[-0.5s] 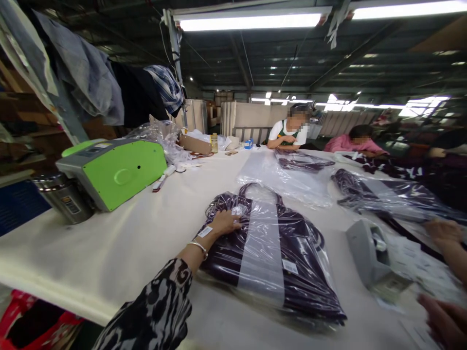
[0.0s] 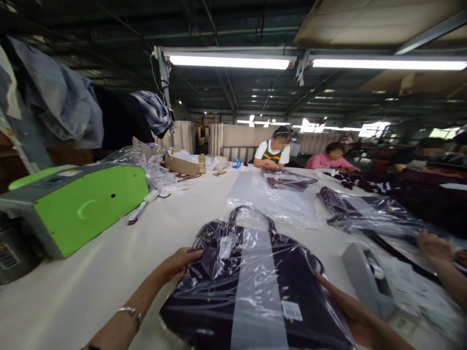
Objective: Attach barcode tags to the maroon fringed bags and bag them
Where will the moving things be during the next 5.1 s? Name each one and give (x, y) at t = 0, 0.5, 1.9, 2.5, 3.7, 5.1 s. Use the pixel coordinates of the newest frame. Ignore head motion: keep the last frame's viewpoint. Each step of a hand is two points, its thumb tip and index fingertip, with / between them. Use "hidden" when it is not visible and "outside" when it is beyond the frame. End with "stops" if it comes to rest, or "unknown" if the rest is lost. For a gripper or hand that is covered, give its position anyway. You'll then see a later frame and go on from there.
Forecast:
maroon handbag in clear plastic wrap: (254, 287) (247, 231) (265, 191) (260, 189) (246, 178) (246, 178)
left hand: (207, 252)/(205, 260) (221, 197)/(221, 199) (255, 247)/(255, 236) stops
right hand: (312, 273)/(307, 293) (285, 243)/(282, 245) (258, 194)/(258, 191) (241, 200)/(243, 198) (276, 220)/(278, 216) (276, 219)/(278, 216)

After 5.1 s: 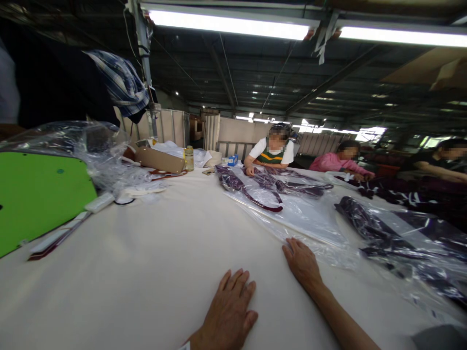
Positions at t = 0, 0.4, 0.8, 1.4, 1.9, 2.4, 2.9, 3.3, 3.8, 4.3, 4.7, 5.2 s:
empty clear plastic bag: (305, 230) (305, 230) (305, 232) (308, 238) (312, 246) (315, 251) (315, 252) (314, 251) (319, 252) stops
left hand: (256, 315)/(256, 286) (257, 315)/(256, 286) (256, 314)/(256, 285) (256, 315)/(256, 286) (256, 315)/(257, 286) (255, 314)/(257, 286) (256, 314)/(257, 285) (257, 314)/(257, 285) (253, 312)/(256, 285) (248, 303)/(254, 282) stops

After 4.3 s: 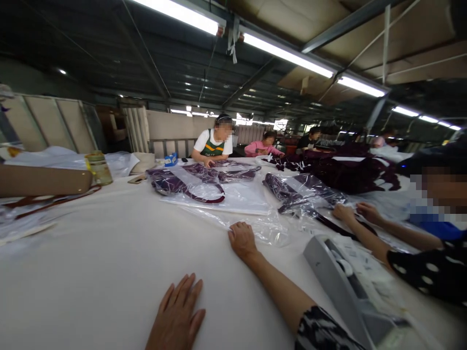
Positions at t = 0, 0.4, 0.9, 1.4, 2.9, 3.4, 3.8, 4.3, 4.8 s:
left hand: (197, 307)/(201, 283) (197, 306)/(201, 283) (197, 306)/(201, 283) (197, 306)/(201, 283) (198, 307)/(202, 283) (197, 308)/(202, 283) (197, 308)/(201, 281) (197, 314)/(202, 283) (192, 303)/(192, 275)
right hand: (230, 231)/(230, 230) (230, 231)/(231, 230) (230, 231)/(230, 230) (230, 231)/(231, 230) (231, 231)/(231, 231) (231, 231)/(231, 231) (231, 231)/(231, 229) (231, 231)/(231, 229) (232, 229)/(232, 220)

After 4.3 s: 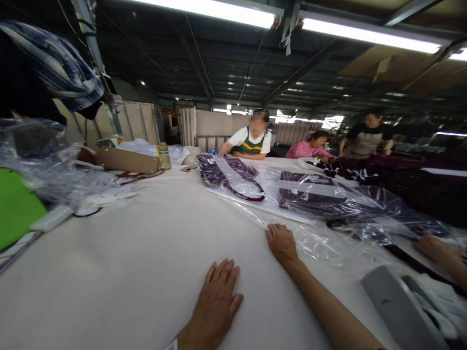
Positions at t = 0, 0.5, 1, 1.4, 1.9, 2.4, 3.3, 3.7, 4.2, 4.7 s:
maroon handbag in clear plastic wrap: (226, 173) (226, 173) (226, 173) (174, 190) (161, 209) (160, 209) (157, 204) stops
left hand: (234, 295)/(239, 270) (231, 283)/(232, 259) (163, 246)/(165, 228) (140, 250)/(140, 239) (175, 238)/(176, 215) (207, 229)/(207, 217) (233, 266)/(232, 245) (262, 320)/(268, 291) outside/(283, 332) outside
right hand: (269, 230)/(268, 228) (270, 228)/(271, 219) (271, 229)/(271, 221) (271, 229)/(271, 222) (271, 229)/(271, 222) (271, 229)/(270, 223) (268, 228)/(267, 221) (306, 248)/(313, 231) outside outside

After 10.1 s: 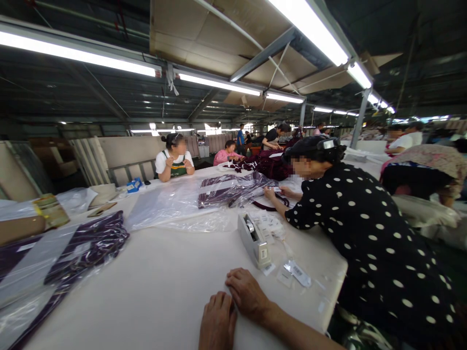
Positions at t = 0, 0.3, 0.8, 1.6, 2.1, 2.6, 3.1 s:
right hand: (230, 288)/(225, 289) (230, 288)/(225, 289) (230, 288)/(226, 289) (230, 288)/(225, 289) (230, 288)/(225, 288) (230, 288)/(225, 289) (236, 278)/(229, 275)

